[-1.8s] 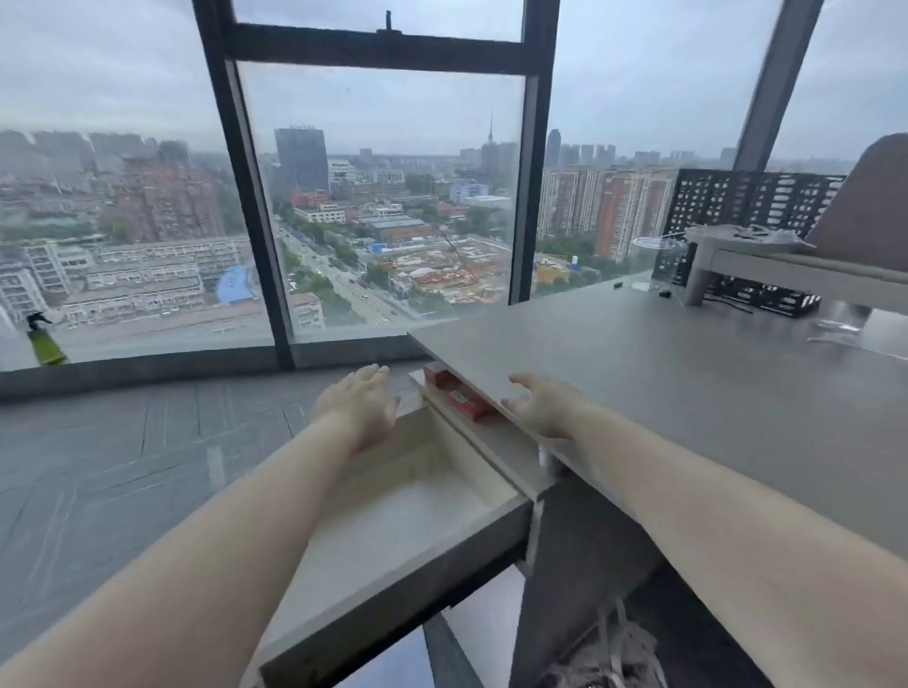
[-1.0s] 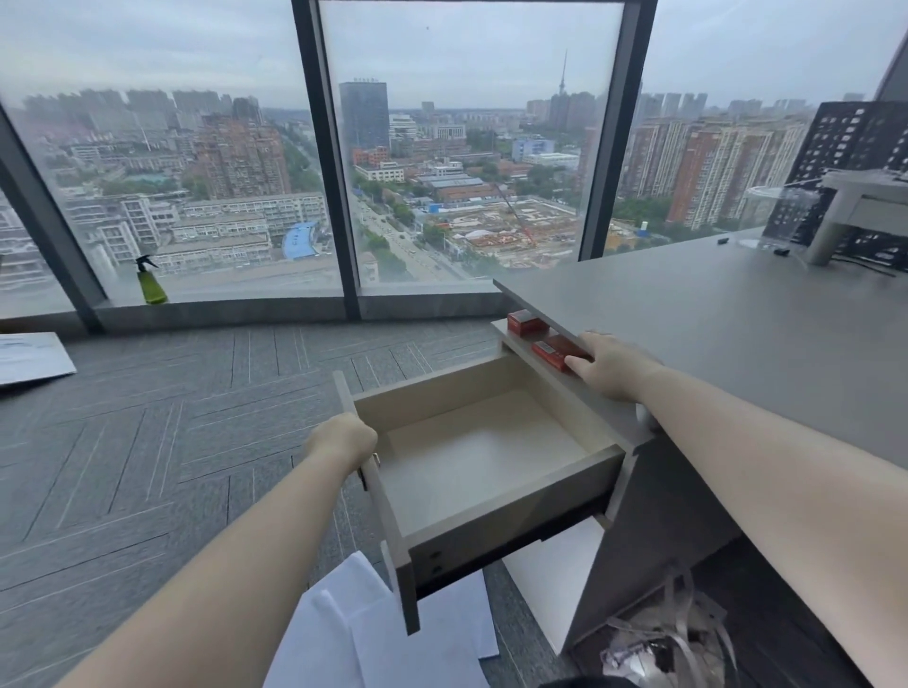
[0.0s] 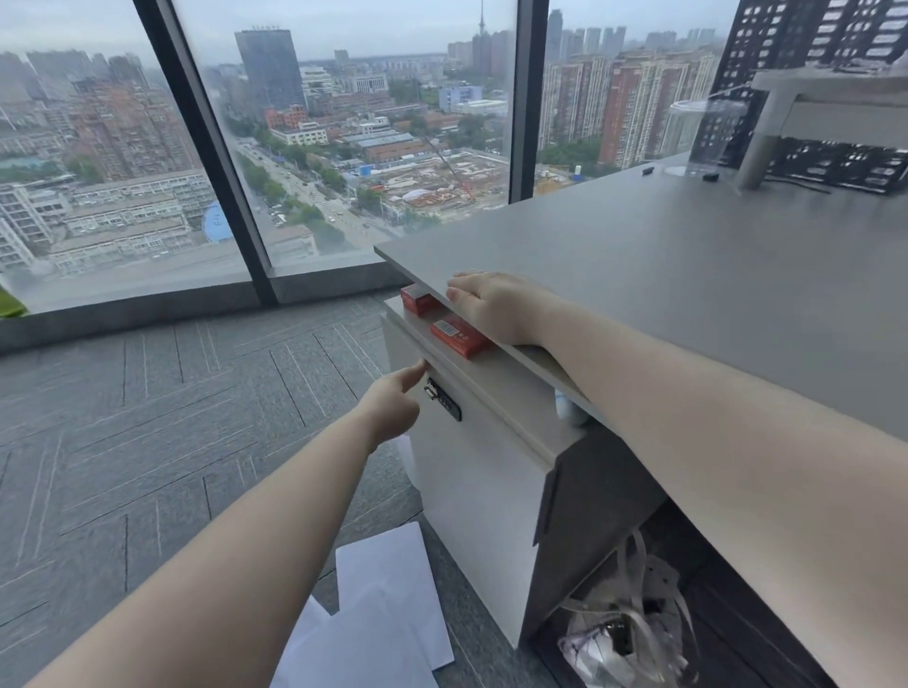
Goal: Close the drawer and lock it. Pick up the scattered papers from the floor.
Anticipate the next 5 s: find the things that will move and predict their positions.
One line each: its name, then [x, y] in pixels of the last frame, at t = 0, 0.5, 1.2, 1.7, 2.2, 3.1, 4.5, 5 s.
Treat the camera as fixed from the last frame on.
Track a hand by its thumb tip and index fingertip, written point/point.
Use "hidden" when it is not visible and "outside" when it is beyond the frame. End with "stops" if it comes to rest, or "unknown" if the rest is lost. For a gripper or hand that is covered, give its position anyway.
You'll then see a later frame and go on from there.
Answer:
stack of white papers: [369, 617] [369, 617] [369, 617] [369, 617] [369, 617] [369, 617] [369, 659] [398, 662]
left hand: [400, 411]/[422, 360] [429, 397]/[432, 370] [432, 383]/[428, 400] [431, 382]/[423, 398] [368, 422]/[360, 411] outside/[265, 680] [285, 674]/outside [339, 659]/[320, 651]
right hand: [447, 288]/[447, 280] [446, 289]/[448, 300] [441, 290]/[453, 307] [440, 293]/[452, 307] [384, 349]/[396, 347] [355, 642]/[369, 596] [400, 604]/[428, 577] [384, 621]/[394, 606]

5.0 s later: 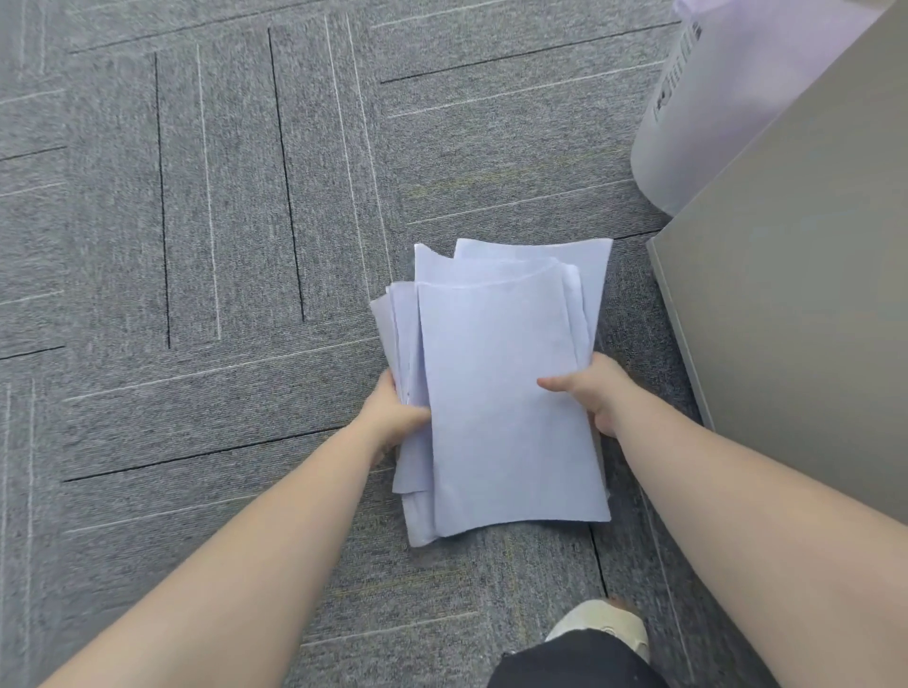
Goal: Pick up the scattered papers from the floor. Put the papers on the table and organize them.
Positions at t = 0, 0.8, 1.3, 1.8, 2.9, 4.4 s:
left hand: [452, 409]/[422, 376] [340, 40]/[327, 24] unknown
right hand: [533, 386]/[548, 366] [592, 11]/outside unknown

